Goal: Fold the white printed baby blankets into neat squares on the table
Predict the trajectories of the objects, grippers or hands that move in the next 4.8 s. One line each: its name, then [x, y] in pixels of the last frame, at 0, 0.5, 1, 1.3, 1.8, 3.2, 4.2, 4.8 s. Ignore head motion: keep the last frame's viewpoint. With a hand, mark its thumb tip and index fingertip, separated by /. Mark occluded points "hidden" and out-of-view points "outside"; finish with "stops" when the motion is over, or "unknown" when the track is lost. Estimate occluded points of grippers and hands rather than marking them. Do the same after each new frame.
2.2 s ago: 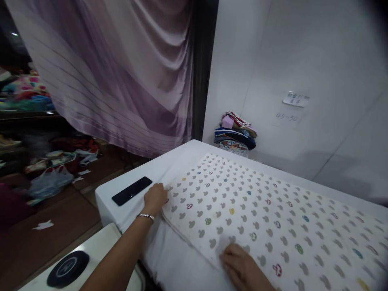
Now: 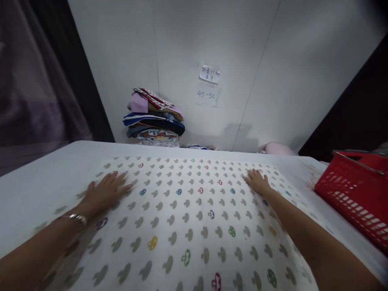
white baby blanket with mushroom print: [189, 206] [190, 204] [198, 219] [196, 227] [222, 255] [228, 258] [231, 260] [223, 260]
right hand: [244, 176]/[247, 171] [288, 208]/[290, 199] [324, 241]/[318, 223] [336, 259]/[324, 236] outside outside outside outside

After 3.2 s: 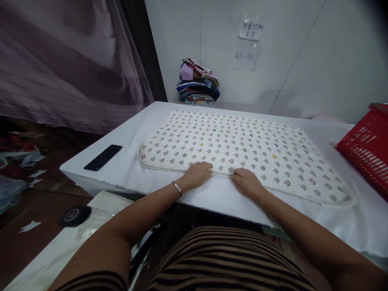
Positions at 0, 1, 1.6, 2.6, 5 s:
left hand: [210, 174]/[210, 175] [209, 179]/[210, 180] [210, 178]/[209, 180] [160, 171]/[163, 171] [159, 126]/[159, 130]
right hand: [233, 178]/[231, 179] [232, 181]/[226, 182] [222, 179]/[217, 177] [212, 178]/[211, 180] [206, 158]/[202, 157]

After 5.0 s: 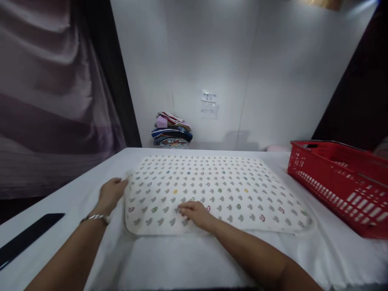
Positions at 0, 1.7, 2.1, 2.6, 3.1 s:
white baby blanket with mushroom print: [206, 186] [240, 185] [241, 184] [240, 189] [236, 184]
left hand: [127, 180]/[126, 184] [207, 220]/[214, 212] [208, 220]/[215, 217] [210, 223]/[209, 214] [192, 203]/[191, 196]

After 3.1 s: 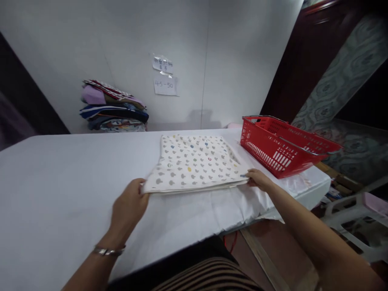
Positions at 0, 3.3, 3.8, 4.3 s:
white baby blanket with mushroom print: [195, 162] [193, 171] [170, 173] [169, 169]
left hand: [146, 190]/[145, 184] [164, 146]/[161, 149] unknown
right hand: [243, 177]/[243, 174] [219, 147]/[222, 143] [188, 138]/[192, 133] [201, 155]/[202, 154]

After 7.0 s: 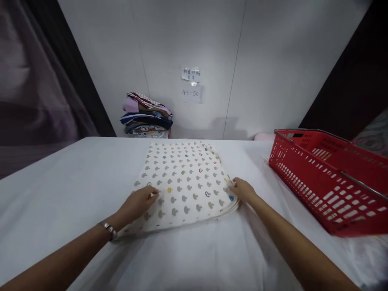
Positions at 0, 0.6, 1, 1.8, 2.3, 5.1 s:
white baby blanket with mushroom print: [183, 179] [179, 180] [181, 181] [171, 187] [148, 205] [169, 107]
left hand: [158, 195]/[157, 195] [127, 221]/[129, 216] [129, 218]/[126, 211] [109, 223]/[105, 214] [121, 254]/[120, 230] unknown
right hand: [231, 187]/[232, 183] [227, 180]/[230, 179] [229, 182]/[234, 182] [227, 201]/[228, 197] [187, 250]/[186, 241] [259, 74]/[255, 81]

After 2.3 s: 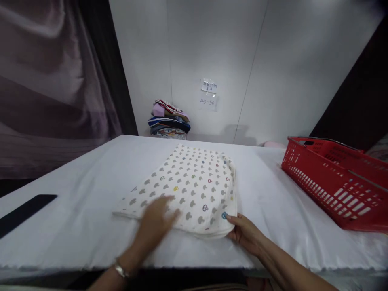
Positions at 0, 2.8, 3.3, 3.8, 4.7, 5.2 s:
white baby blanket with mushroom print: [191, 184] [203, 112] [206, 170] [205, 179] stops
right hand: [225, 217]/[221, 213] [280, 90]/[276, 95] [261, 187]/[262, 185] [264, 210]/[263, 209] [219, 212]/[214, 212] [216, 210]/[211, 211]

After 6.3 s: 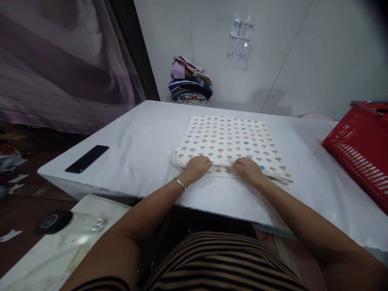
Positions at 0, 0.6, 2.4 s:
left hand: [209, 165]/[208, 169] [210, 172]/[208, 175] [205, 148]/[207, 149]
right hand: [235, 166]/[233, 169] [233, 175]/[230, 177] unknown

